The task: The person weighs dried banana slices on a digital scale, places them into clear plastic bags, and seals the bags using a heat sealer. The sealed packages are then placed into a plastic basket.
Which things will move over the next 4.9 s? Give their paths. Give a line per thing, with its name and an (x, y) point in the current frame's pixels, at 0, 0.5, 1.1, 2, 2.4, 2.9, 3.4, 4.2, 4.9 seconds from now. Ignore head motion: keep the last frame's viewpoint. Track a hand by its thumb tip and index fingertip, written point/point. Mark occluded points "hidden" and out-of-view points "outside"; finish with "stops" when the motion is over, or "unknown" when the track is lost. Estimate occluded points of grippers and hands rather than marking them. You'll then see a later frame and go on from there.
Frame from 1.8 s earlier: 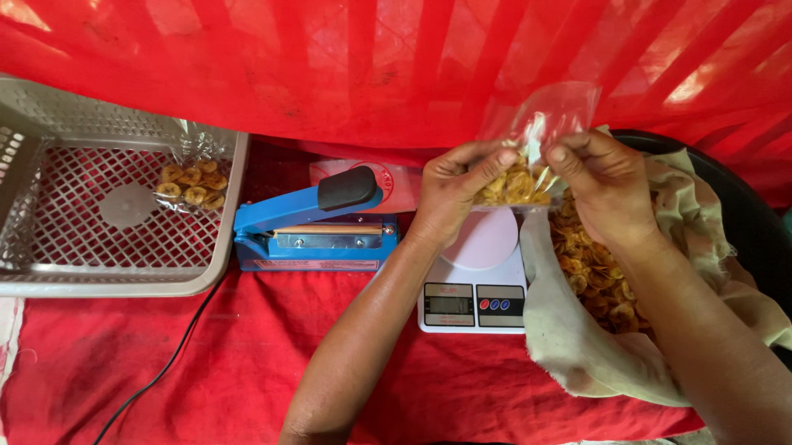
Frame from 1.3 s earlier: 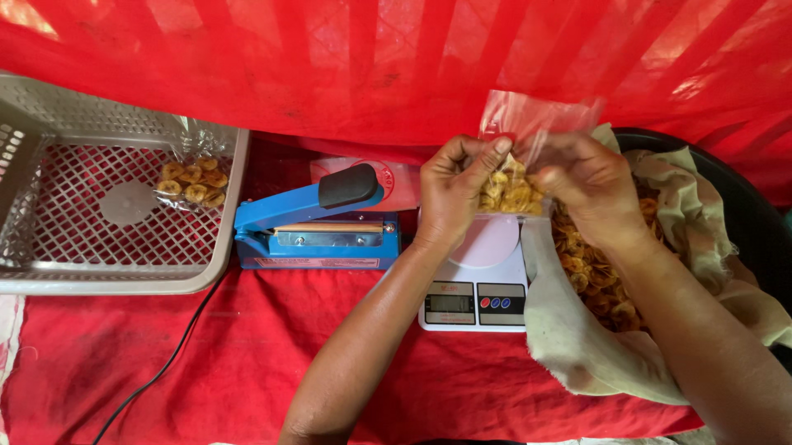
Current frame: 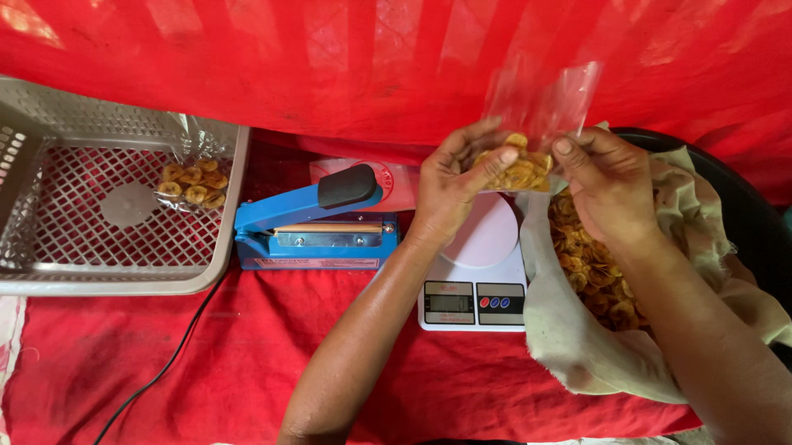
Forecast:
clear plastic bag of banana chips: (530, 146) (525, 153) (485, 171) (411, 218) (361, 219) (336, 221) (331, 220) (332, 223) (336, 237)
left hand: (506, 152)/(498, 129) (492, 142)/(500, 138) (467, 174)/(472, 159) (392, 251)/(388, 223) (346, 248)/(336, 223) (338, 259)/(329, 243) (348, 253)/(329, 237) (348, 261)/(325, 245) (346, 261)/(324, 243)
right hand: (563, 146)/(561, 139) (566, 141)/(558, 141) (531, 160)/(496, 158) (405, 185)/(388, 183) (344, 181)/(332, 168) (318, 191)/(299, 171) (317, 195)/(292, 167) (327, 138)/(314, 129) (327, 226)/(299, 217)

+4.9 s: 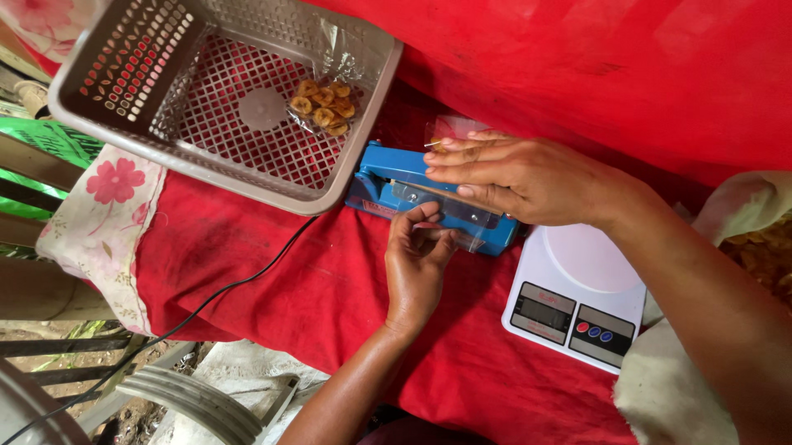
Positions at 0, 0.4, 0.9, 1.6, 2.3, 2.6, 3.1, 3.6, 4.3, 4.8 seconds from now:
clear plastic bag of banana chips: (450, 206) (452, 208) (449, 147) (451, 149) (451, 149) (450, 148) (450, 149) (450, 149) (457, 208) (453, 196)
blue heat sealer with black-handled lever: (433, 179) (434, 181) (431, 180) (431, 180) (430, 180) (431, 180) (431, 181) (431, 181) (433, 182) (447, 189)
right hand: (461, 197)/(432, 177) (467, 201)/(436, 175) (467, 202)/(437, 179) (465, 200)/(435, 179) (466, 199)/(435, 179) (466, 199)/(435, 179) (467, 200)/(435, 180) (467, 200)/(435, 179) (466, 191)/(437, 169) (480, 146)/(476, 154)

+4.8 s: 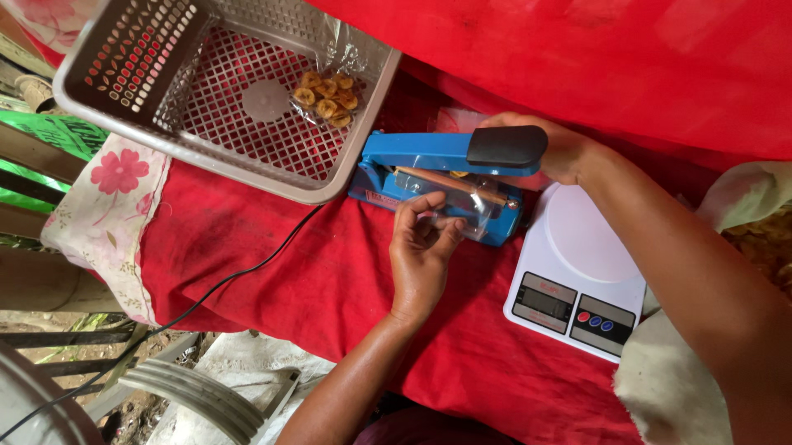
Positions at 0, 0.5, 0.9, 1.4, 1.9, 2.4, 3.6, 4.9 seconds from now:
clear plastic bag of banana chips: (458, 187) (535, 199) (615, 192) (668, 143) (650, 149) (678, 165) (526, 200) (454, 187)
left hand: (461, 223)/(442, 198) (489, 247)/(493, 223) (590, 179)/(589, 108) (648, 178)/(647, 157) (630, 179)/(630, 160) (645, 203)/(645, 172) (490, 237)/(501, 217) (460, 218)/(442, 196)
right hand: (485, 136)/(481, 145) (563, 191)/(534, 148) (657, 233)/(611, 172) (671, 173)/(661, 148) (649, 183)/(645, 153) (699, 171)/(695, 154) (534, 154)/(519, 137) (442, 147)/(426, 115)

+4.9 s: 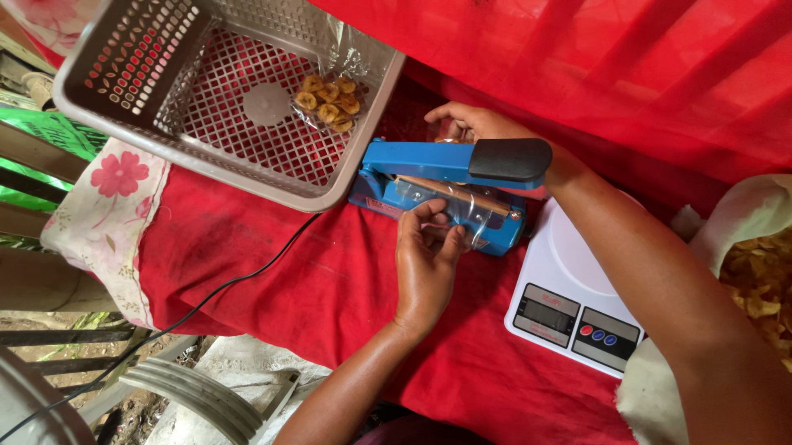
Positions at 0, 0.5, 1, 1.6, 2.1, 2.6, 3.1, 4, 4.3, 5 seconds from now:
clear plastic bag of banana chips: (455, 195) (459, 199) (459, 211) (463, 207) (459, 148) stops
right hand: (443, 155)/(427, 122) (508, 86)/(490, 65) (455, 192)/(434, 160) (470, 195)/(441, 169) stops

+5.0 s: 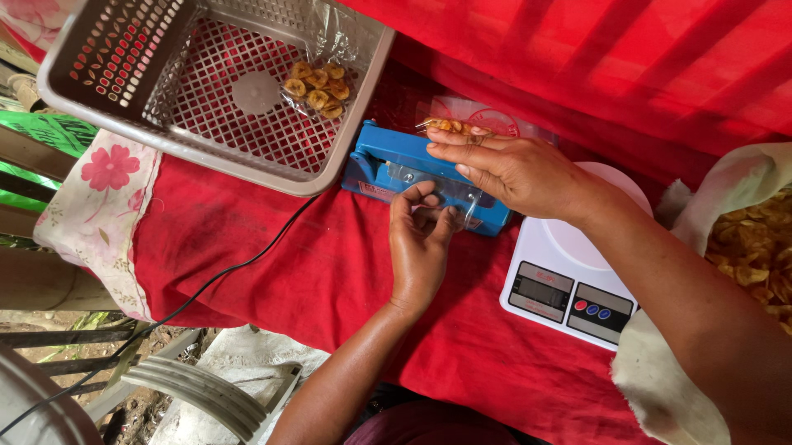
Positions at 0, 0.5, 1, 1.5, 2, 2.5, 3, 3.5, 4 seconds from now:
clear plastic bag of banana chips: (453, 127) (452, 128) (449, 127) (454, 182) (505, 167) (686, 143) (612, 154) (610, 166) (621, 177)
left hand: (453, 210)/(432, 187) (453, 210)/(432, 187) (452, 211)/(431, 188) (457, 209)/(437, 185) (486, 217)/(475, 198) (691, 273)/(597, 150) (621, 184)/(632, 166) (606, 185)/(609, 164) (608, 216)/(593, 178)
right hand: (462, 171)/(432, 150) (461, 172)/(431, 150) (460, 171)/(429, 148) (500, 94)/(494, 79) (540, 137)/(515, 113) (697, 166)/(698, 114) (627, 181)/(622, 151) (623, 178)/(619, 159) (655, 196)/(631, 147)

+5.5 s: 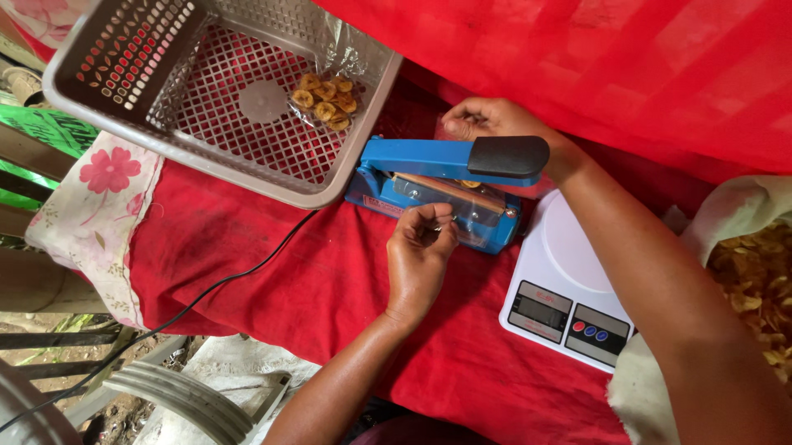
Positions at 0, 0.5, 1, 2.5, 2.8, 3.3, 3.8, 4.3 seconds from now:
clear plastic bag of banana chips: (465, 189) (466, 191) (461, 205) (461, 152) stops
right hand: (451, 124)/(445, 127) (499, 66)/(488, 54) (468, 180)/(431, 157) (475, 191)/(442, 172) stops

